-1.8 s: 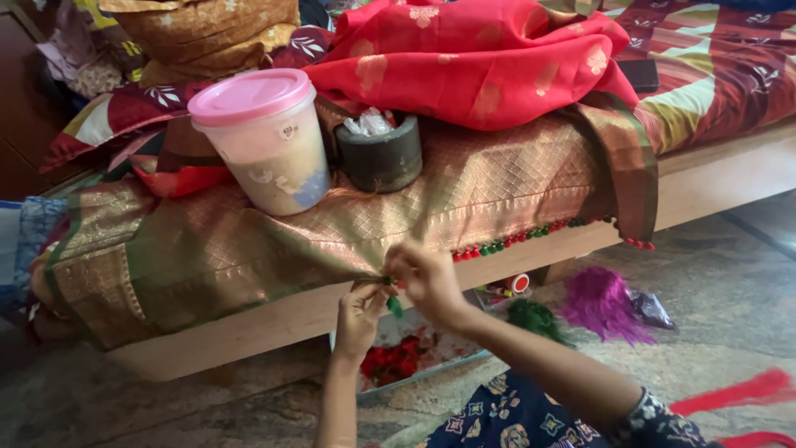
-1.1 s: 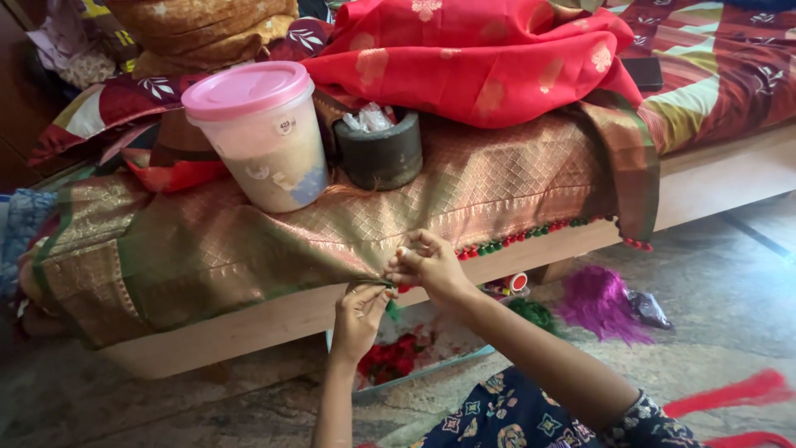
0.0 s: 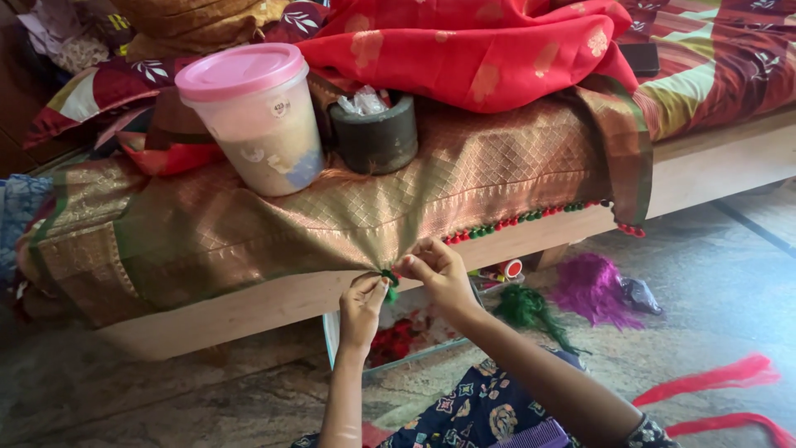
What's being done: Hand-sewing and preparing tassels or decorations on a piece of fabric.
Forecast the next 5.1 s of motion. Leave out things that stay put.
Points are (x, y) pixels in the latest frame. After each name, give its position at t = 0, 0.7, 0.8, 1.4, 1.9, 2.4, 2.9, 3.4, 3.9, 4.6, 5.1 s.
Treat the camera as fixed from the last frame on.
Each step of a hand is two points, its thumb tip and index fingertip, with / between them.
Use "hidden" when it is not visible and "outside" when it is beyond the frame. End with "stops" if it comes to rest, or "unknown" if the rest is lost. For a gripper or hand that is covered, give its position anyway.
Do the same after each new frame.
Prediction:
right hand: (409, 258)/(409, 256) (418, 281)/(418, 282) (418, 303)/(418, 303) (422, 359)/(421, 353) (390, 272)/(395, 265) (388, 278)/(388, 263) (391, 275)/(388, 268) (389, 280)/(388, 272) (400, 259)/(392, 275) (378, 272)/(378, 279) (378, 271)/(377, 277)

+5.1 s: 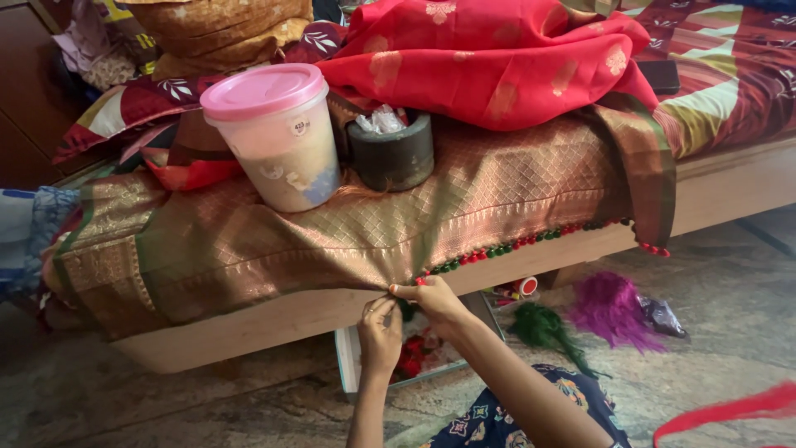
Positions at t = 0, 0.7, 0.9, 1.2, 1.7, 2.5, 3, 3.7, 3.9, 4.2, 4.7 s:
green thread tassel: (407, 309) (401, 295) (401, 287) (402, 291) (409, 299) (408, 305) stops
left hand: (396, 306)/(396, 298) (393, 307)/(391, 293) (381, 296)/(379, 280) (394, 282)/(399, 290) (408, 299)/(406, 292) (399, 286)/(404, 296) (412, 305)/(407, 296) (401, 290)/(408, 289) stops
right hand: (393, 287)/(392, 293) (397, 292)/(391, 300) (401, 294)/(393, 300) (404, 297)/(394, 303) (401, 280)/(401, 289) (408, 297)/(400, 307) (404, 286)/(402, 292) (409, 299)/(402, 308) (409, 302)/(403, 307) (469, 408)/(465, 396) unknown

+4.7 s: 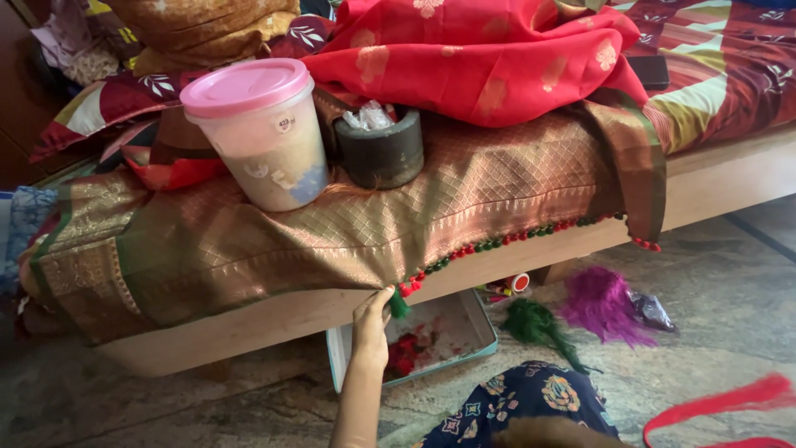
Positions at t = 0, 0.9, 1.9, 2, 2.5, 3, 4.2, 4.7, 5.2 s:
purple comb: hidden (447, 282) (445, 341) (439, 345) (447, 316) (463, 326) outside hidden hidden
left hand: (388, 291)/(394, 289) (388, 292)/(395, 291) (385, 288)/(394, 290) (385, 288)/(394, 288) (384, 287)/(391, 289) (386, 289)/(393, 291) (390, 289)/(400, 296) (391, 297)/(400, 300) (381, 308)/(382, 288)

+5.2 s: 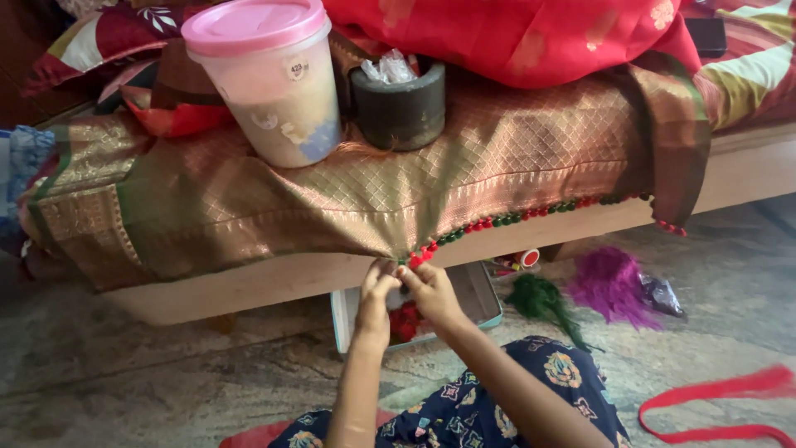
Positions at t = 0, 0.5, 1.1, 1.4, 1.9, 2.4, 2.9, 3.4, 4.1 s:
purple comb: hidden hidden hidden hidden hidden hidden (517, 336) (498, 291) (503, 288)
green thread tassel: (404, 281) (404, 286) (399, 285) (404, 260) (405, 274) (409, 278) stops
left hand: (395, 279)/(397, 259) (402, 266)/(410, 271) (406, 279)/(397, 264) (398, 266)/(402, 262) (401, 259)/(410, 265) (403, 261)/(409, 270) (405, 261)/(413, 272) stops
right hand: (401, 269)/(397, 280) (405, 280)/(395, 282) (397, 261)/(392, 272) (403, 266)/(394, 270) (406, 270)/(396, 274) (473, 399)/(465, 384) (478, 315)/(470, 303) (448, 273)/(436, 272) (452, 277)/(436, 274)

